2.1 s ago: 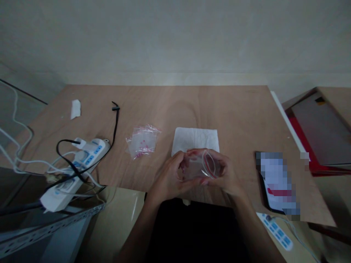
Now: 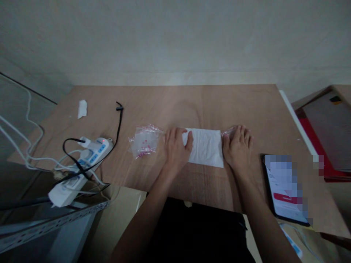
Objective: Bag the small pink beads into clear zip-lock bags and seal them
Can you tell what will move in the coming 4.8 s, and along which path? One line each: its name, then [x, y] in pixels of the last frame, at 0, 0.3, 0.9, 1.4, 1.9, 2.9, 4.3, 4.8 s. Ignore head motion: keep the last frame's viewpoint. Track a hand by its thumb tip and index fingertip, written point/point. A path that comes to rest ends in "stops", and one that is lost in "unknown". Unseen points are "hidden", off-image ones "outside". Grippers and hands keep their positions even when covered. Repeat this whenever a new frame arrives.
clear zip-lock bag: [229, 134] [235, 141] stops
clear zip-lock bag: hidden hidden [158, 141] [156, 157] [175, 159] [186, 184] hidden hidden
left hand: [188, 133]/[184, 132] [158, 140]/[142, 133] [162, 147]/[154, 138] [166, 151]/[161, 151] [180, 160]/[181, 170] [184, 176]/[185, 191] [197, 153]/[205, 158] unknown
right hand: [226, 135]/[238, 126] [228, 134]/[238, 125] [215, 139]/[213, 131] [187, 155]/[181, 155] [185, 166]/[175, 163] [191, 178]/[188, 159] unknown

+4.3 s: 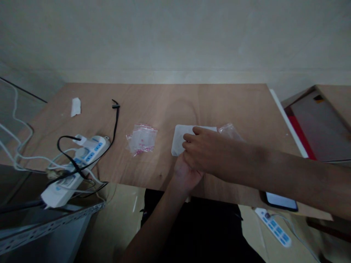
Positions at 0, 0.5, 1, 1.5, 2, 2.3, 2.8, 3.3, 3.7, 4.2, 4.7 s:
clear zip-lock bag: hidden hidden hidden [234, 132] [228, 131] [239, 139] stops
clear zip-lock bag: hidden hidden hidden hidden hidden hidden [153, 136] [170, 160] [180, 169] [183, 161] [188, 164]

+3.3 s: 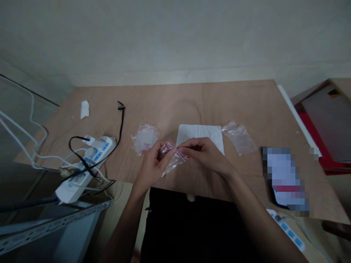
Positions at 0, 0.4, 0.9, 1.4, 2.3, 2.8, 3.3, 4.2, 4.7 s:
clear zip-lock bag: [173, 159] [184, 168] [188, 158] [192, 161] [202, 165] [206, 156] [213, 141] [231, 131] [244, 139]
left hand: [175, 150]/[172, 151] [186, 158]/[180, 162] [186, 157]/[188, 159] [184, 165]/[184, 171] [178, 150]/[180, 165] unknown
right hand: [178, 148]/[175, 152] [188, 160]/[186, 163] [192, 161]/[184, 161] [201, 157]/[199, 161] [192, 177]/[192, 157] unknown

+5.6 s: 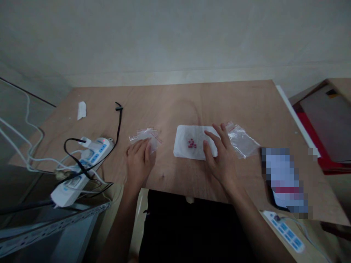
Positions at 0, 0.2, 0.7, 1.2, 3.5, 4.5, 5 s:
clear zip-lock bag: [150, 140] [165, 147] [189, 152] [196, 156] [213, 149] [231, 132] [245, 141]
left hand: [149, 146]/[152, 142] [158, 150]/[164, 154] [187, 151]/[190, 154] [198, 152]/[195, 158] [197, 140]/[193, 156] [175, 131]/[172, 136] [151, 141]/[151, 146]
right hand: [206, 143]/[204, 133] [186, 147]/[182, 133] [192, 159]/[183, 150] [192, 162]/[186, 150] [208, 160]/[206, 144] [225, 136]/[243, 123] [235, 138]/[247, 123]

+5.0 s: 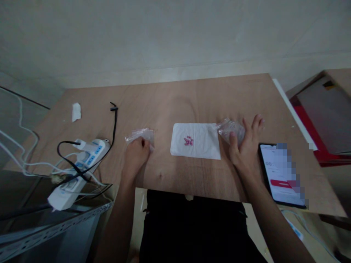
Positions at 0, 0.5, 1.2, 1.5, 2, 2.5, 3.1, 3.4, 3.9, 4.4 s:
clear zip-lock bag: [145, 139] [170, 154] [195, 165] [215, 158] [212, 149] [209, 136] [223, 130] [223, 130] [236, 139] [236, 139]
left hand: [146, 141]/[147, 145] [178, 152]/[174, 164] [192, 154]/[191, 168] [200, 151]/[195, 164] [197, 135]/[204, 143] [187, 132]/[190, 142] [197, 130]/[196, 134] [166, 128]/[164, 130] [138, 137]/[138, 139] [140, 136]/[142, 139]
right hand: [230, 135]/[242, 118] [175, 166]/[169, 164] [199, 168]/[194, 142] [204, 173]/[201, 145] [184, 136]/[191, 146] [209, 136]/[207, 120] [221, 135]/[231, 124] [221, 136]/[239, 122] [225, 138]/[240, 121] [191, 133]/[187, 120]

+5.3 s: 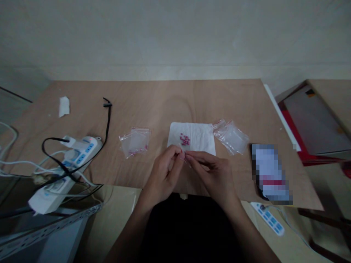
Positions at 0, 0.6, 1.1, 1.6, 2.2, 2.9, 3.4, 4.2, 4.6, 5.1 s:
clear zip-lock bag: [183, 156] [203, 163] [198, 159] [194, 155] [223, 131] [236, 139] stops
clear zip-lock bag: hidden hidden hidden hidden hidden hidden [134, 141] [173, 153] [174, 155] [189, 169]
left hand: [183, 154]/[184, 163] [187, 154]/[186, 169] [191, 138]/[203, 145] unknown
right hand: [186, 159]/[181, 155] [190, 183]/[189, 145] [184, 147]/[181, 155] [180, 145]/[177, 132] [213, 137]/[224, 125] [223, 136]/[240, 123] [230, 139]/[248, 121] [181, 164]/[171, 156] [183, 165]/[173, 155] [198, 168]/[193, 146]

